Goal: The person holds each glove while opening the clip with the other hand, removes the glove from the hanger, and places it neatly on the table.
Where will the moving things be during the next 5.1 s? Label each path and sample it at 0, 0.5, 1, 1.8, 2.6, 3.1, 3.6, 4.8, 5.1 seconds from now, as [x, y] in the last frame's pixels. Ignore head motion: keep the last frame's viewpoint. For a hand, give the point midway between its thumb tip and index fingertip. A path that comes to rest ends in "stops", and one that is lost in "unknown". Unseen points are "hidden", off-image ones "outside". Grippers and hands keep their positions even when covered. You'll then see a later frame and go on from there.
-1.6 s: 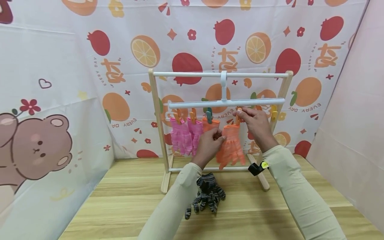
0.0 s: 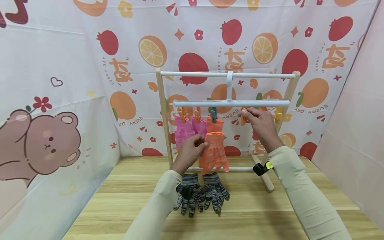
orange glove: [214, 153] [205, 154] [195, 157] [185, 158] [172, 163] [168, 169] [164, 172] [160, 177] [159, 177]
left hand: [199, 144] [189, 145] [179, 148] [169, 150] [156, 154] [151, 157] [146, 160] [142, 166] [142, 168]

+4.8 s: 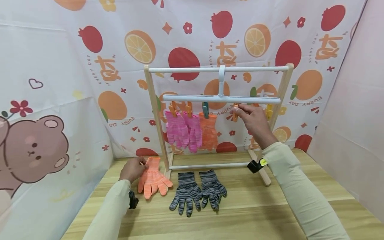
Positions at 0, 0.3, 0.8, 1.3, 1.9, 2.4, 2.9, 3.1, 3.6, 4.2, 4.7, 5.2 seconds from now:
orange glove: [154, 179] [154, 179] [154, 179] [154, 180] [145, 180] stops
orange glove: [209, 133] [209, 133] [209, 133] [209, 133] [209, 133] [209, 133] [209, 133] [209, 133] [216, 142] [215, 142] [218, 143] [216, 145]
left hand: [136, 167] [136, 169] [138, 168] [142, 166] [180, 151] [202, 136] [206, 137] [205, 138] [197, 133] [197, 130] [199, 131] [198, 133]
right hand: [224, 107] [224, 107] [224, 107] [223, 107] [223, 109] [220, 118] [203, 112] [197, 113] [198, 116] [196, 111] stops

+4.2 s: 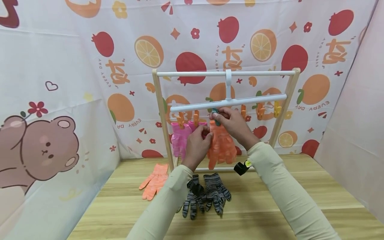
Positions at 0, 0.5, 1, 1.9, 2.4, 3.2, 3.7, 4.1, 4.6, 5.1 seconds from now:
orange glove: [221, 144] [224, 145] [222, 147] [213, 151] [209, 153] [200, 154] [196, 155] [193, 156] [188, 156] [185, 157]
left hand: [202, 132] [205, 133] [204, 136] [199, 140] [195, 141] [184, 143] [181, 144] [176, 145] [172, 145] [170, 146]

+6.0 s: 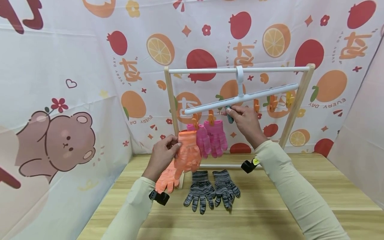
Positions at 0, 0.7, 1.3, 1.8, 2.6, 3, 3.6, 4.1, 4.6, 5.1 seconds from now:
orange glove: [188, 153] [175, 154] [165, 158] [156, 161] [150, 168] [150, 171] [153, 171] [149, 173] [149, 174] [146, 175]
left hand: [171, 143] [159, 145] [148, 148] [139, 149] [132, 155] [132, 157] [135, 159] [135, 163] [136, 164] [158, 156]

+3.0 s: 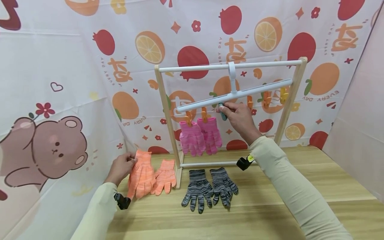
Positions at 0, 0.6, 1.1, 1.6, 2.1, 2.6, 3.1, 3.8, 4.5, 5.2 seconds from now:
orange glove: [142, 175] [145, 174] [142, 176] [142, 178] [137, 181] stops
pink glove: [211, 135] [211, 135] [211, 135] [211, 135] [211, 135] [211, 135] [211, 135] [200, 131] [204, 137] [208, 139]
left hand: [126, 160] [130, 161] [130, 166] [131, 166] [153, 157] [168, 156] [176, 155] [191, 140] [186, 130] [192, 129]
right hand: [209, 106] [209, 107] [208, 107] [206, 108] [207, 107] [208, 111] [205, 120] [198, 122] [200, 125] [193, 115]

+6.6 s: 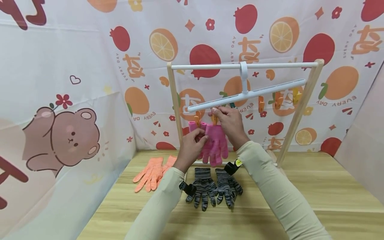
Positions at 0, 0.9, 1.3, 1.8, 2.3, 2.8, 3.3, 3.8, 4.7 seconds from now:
pink glove: [215, 145] [206, 149] [203, 151] [200, 152] [197, 154] [193, 157] [188, 161] [186, 166] [182, 177]
left hand: [199, 136] [189, 140] [186, 142] [184, 143] [181, 145] [176, 148] [172, 151] [169, 156] [168, 166]

